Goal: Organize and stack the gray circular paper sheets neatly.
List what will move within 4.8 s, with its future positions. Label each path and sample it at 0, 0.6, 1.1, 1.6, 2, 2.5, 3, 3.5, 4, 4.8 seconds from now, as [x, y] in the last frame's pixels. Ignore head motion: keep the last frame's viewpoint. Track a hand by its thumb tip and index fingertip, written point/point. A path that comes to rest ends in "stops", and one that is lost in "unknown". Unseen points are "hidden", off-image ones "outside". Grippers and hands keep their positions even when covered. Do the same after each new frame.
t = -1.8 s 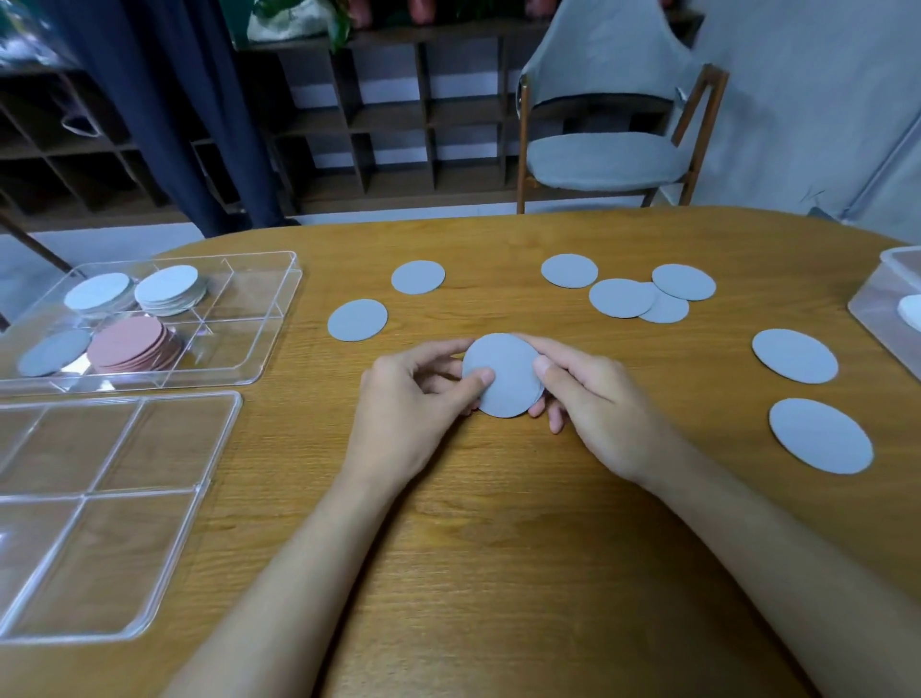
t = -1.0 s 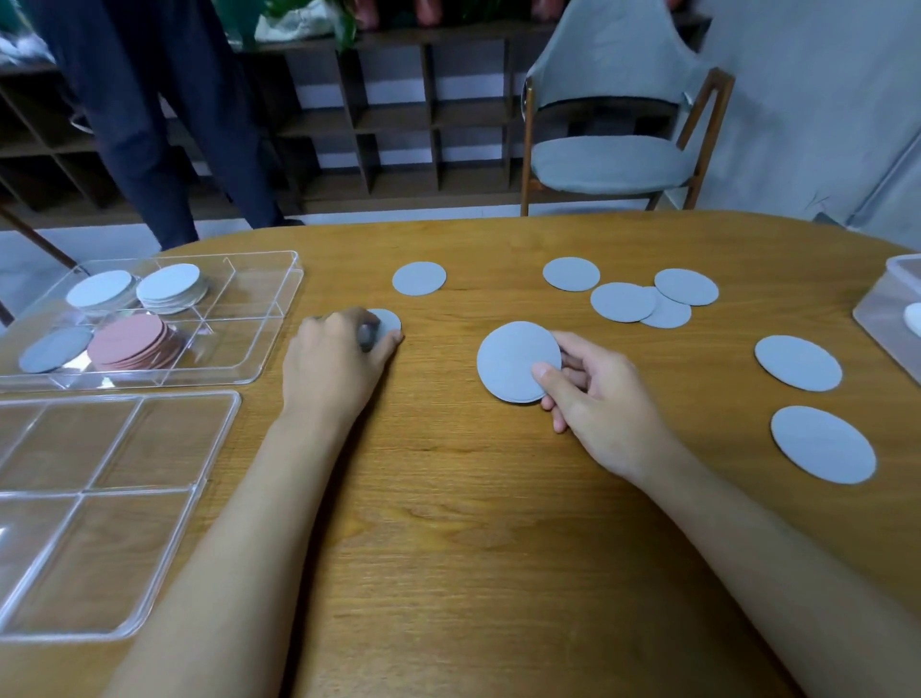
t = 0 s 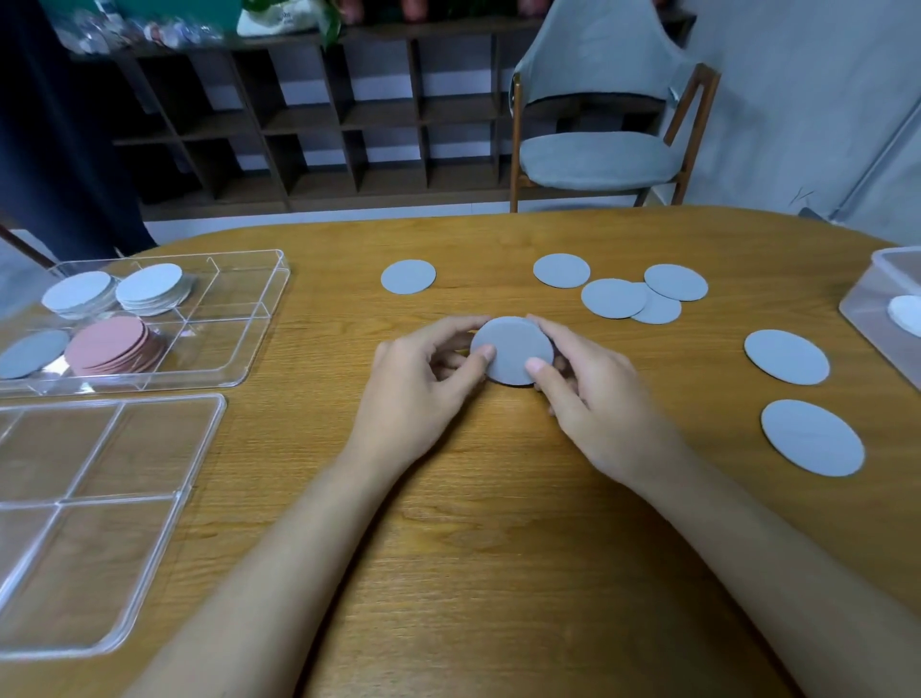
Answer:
stack of gray paper circles: [512, 351] [527, 347] [527, 348] [531, 347] [526, 362] [520, 349] [563, 355] [716, 344] [738, 343] [714, 344]
gray paper circle: [407, 276] [407, 276] [428, 289] [462, 339] [508, 348] hidden hidden hidden hidden hidden
gray paper circle: [613, 298] [613, 298] [613, 298] [613, 298] [613, 298] [613, 298] [613, 298] [622, 297] [645, 297] [681, 341]
gray paper circle: [655, 305] [655, 305] [655, 305] [655, 305] [655, 305] [655, 305] [655, 305] [655, 305] [673, 298] [634, 345]
left hand: [487, 351]/[494, 326] [429, 305]/[413, 270] [432, 286]/[418, 294] [441, 325]/[453, 317] [486, 341]/[490, 319] [496, 350]/[495, 314] [545, 351]/[535, 311] [627, 320]/[624, 280] [684, 301]/[653, 297] [632, 329]/[656, 305]
right hand: [531, 360]/[521, 317] [551, 350]/[538, 315] [551, 348]/[537, 315] [551, 348]/[542, 307] [556, 345]/[531, 302] [551, 347]/[544, 297] [586, 350]/[569, 331] [748, 335]/[724, 312] [775, 331]/[751, 316] [744, 340]/[720, 318]

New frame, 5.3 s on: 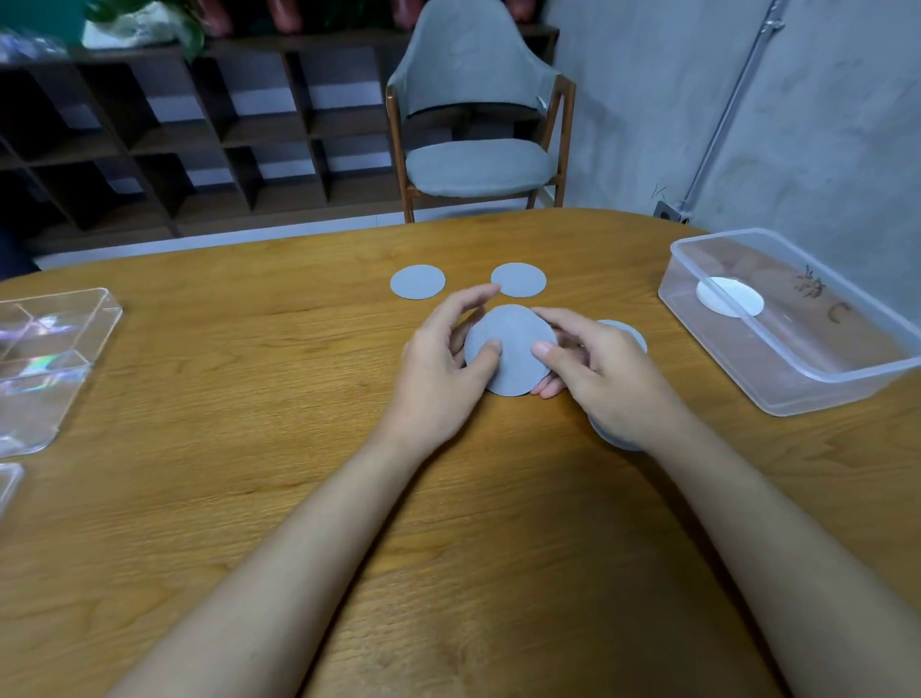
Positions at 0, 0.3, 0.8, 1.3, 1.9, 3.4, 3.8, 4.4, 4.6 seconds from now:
stack of gray paper circles: [511, 350] [509, 350] [521, 347] [527, 340] [528, 341] [661, 356] [682, 376] [679, 381] [675, 383]
gray paper circle: [417, 282] [417, 282] [417, 282] [430, 297] [491, 340] hidden hidden hidden hidden
gray paper circle: [518, 279] [518, 279] [518, 279] [518, 279] [518, 279] [527, 284] [559, 314] [660, 388] hidden
left hand: [489, 345]/[495, 296] [492, 361]/[502, 294] [493, 337]/[487, 278] [444, 299]/[430, 290] [466, 343]/[476, 325] [544, 300]/[524, 270] [546, 321]/[543, 321] [644, 388]/[629, 357] [663, 391]/[639, 341]
right hand: [542, 342]/[529, 306] [537, 348]/[521, 300] [539, 348]/[531, 311] [550, 340]/[540, 309] [541, 337]/[538, 290] [670, 359]/[661, 335] [695, 380]/[684, 358] [708, 377]/[677, 342] [694, 384]/[682, 342]

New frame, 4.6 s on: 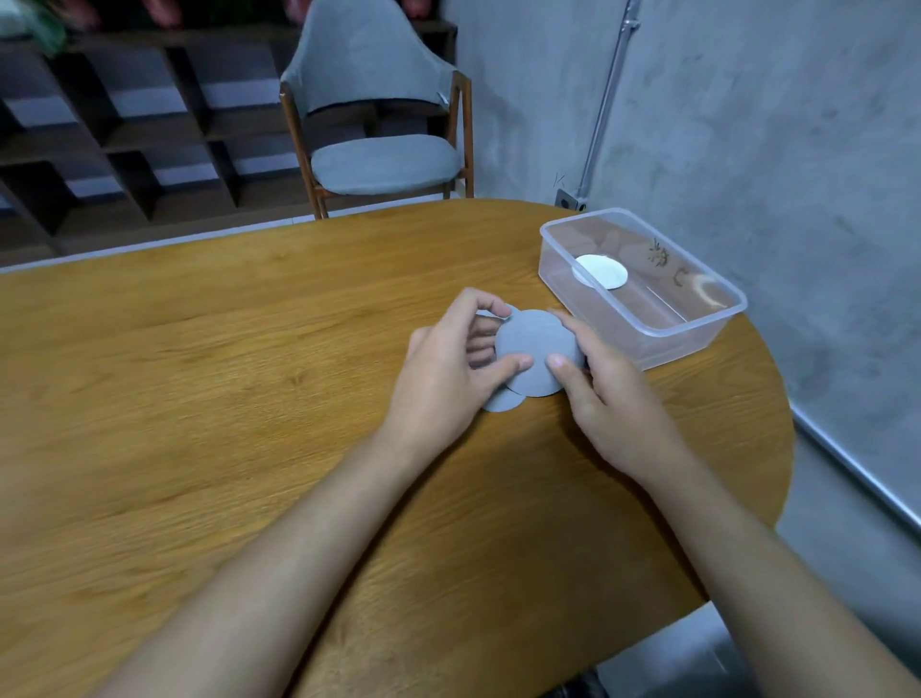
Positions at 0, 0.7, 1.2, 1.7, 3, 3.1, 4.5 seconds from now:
stack of gray paper circles: [540, 351] [547, 343] [533, 348] [538, 348] [441, 369] [419, 373] [286, 395]
gray paper circle: [499, 390] [502, 367] hidden hidden hidden hidden hidden
left hand: [527, 359]/[504, 316] [491, 365]/[486, 365] [530, 366]/[504, 339] [490, 350]/[488, 319] [446, 388]/[436, 343] [428, 391]/[421, 349] [299, 386]/[309, 348]
right hand: [555, 350]/[546, 314] [568, 344]/[556, 307] [546, 347]/[549, 302] [557, 348]/[552, 304] [474, 375]/[472, 307] [457, 379]/[452, 309] [334, 375]/[320, 307]

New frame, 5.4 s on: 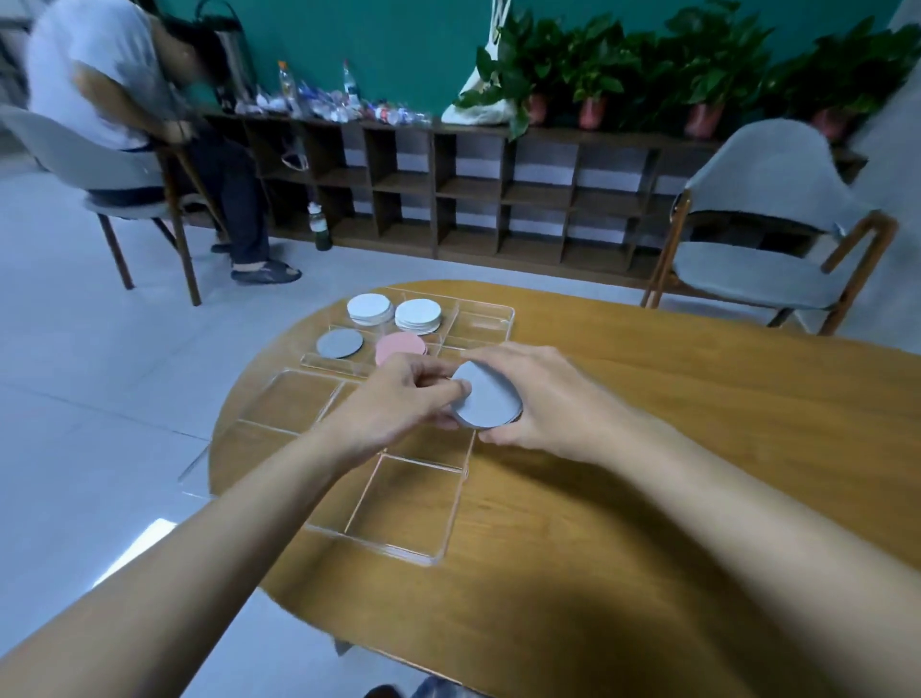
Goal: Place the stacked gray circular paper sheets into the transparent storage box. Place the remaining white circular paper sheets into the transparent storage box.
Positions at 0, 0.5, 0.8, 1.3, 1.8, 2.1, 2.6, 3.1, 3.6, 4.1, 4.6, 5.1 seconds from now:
stack of gray paper circles: [485, 396] [363, 329] [343, 314] [330, 328] stops
left hand: [461, 388]/[477, 387] [341, 326]/[355, 334] [319, 306]/[328, 312] [301, 325]/[312, 318] [314, 336]/[316, 328] [321, 348]/[314, 335] [401, 341]/[398, 323] [872, 418]/[849, 381] outside outside outside outside
right hand: [479, 436]/[461, 355] [359, 357]/[348, 317] [341, 344]/[336, 308] [326, 351]/[329, 321] [330, 359]/[324, 312] [334, 351]/[331, 329] [437, 341]/[441, 315] outside outside outside outside outside

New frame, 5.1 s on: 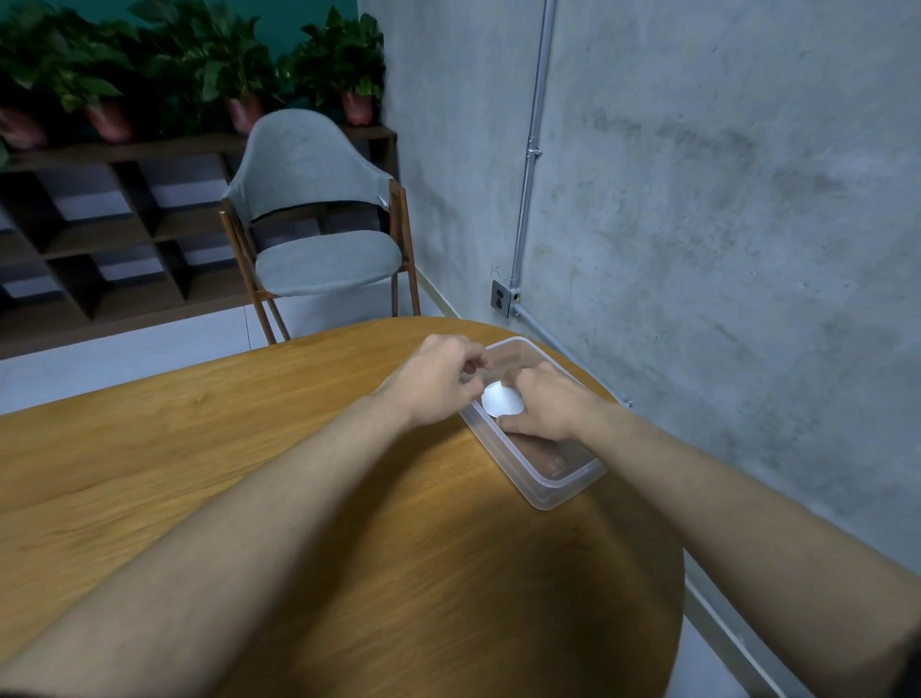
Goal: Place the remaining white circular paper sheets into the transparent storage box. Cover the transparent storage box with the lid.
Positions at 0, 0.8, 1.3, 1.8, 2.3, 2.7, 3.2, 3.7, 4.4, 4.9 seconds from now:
white paper circle: [502, 400] [515, 386] [313, 426] outside outside outside outside outside stops
white paper circle: [504, 399] [524, 380] [323, 417] outside outside outside outside outside stops
left hand: [479, 371]/[489, 363] [468, 352]/[477, 355] [286, 416]/[288, 431] outside outside outside outside outside unknown
right hand: [500, 420]/[511, 390] [514, 415]/[522, 377] [283, 497]/[302, 399] outside outside outside outside outside outside outside

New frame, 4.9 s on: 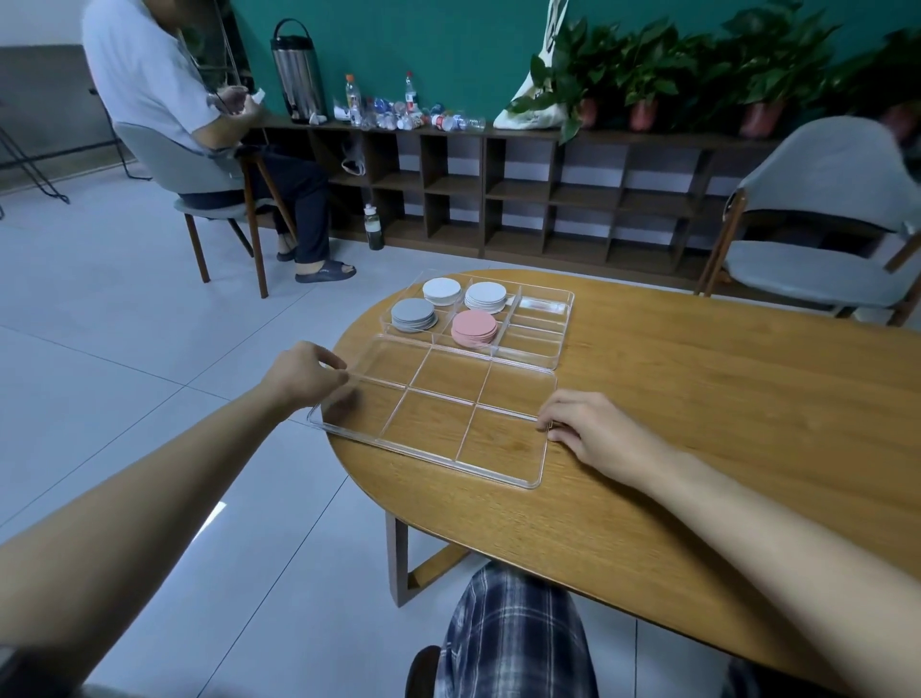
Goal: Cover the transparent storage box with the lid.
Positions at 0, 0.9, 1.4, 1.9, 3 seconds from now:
transparent storage box lid: [437, 399] [458, 292] [476, 289] [477, 315] [476, 315]
left hand: [344, 373]/[343, 372] [328, 300]/[343, 295] [388, 249]/[382, 260] [407, 289]/[407, 284] [405, 289]/[401, 294]
right hand: [552, 432]/[541, 430] [579, 301]/[575, 301] [568, 274]/[570, 285] [563, 308]/[573, 305] [559, 315]/[571, 316]

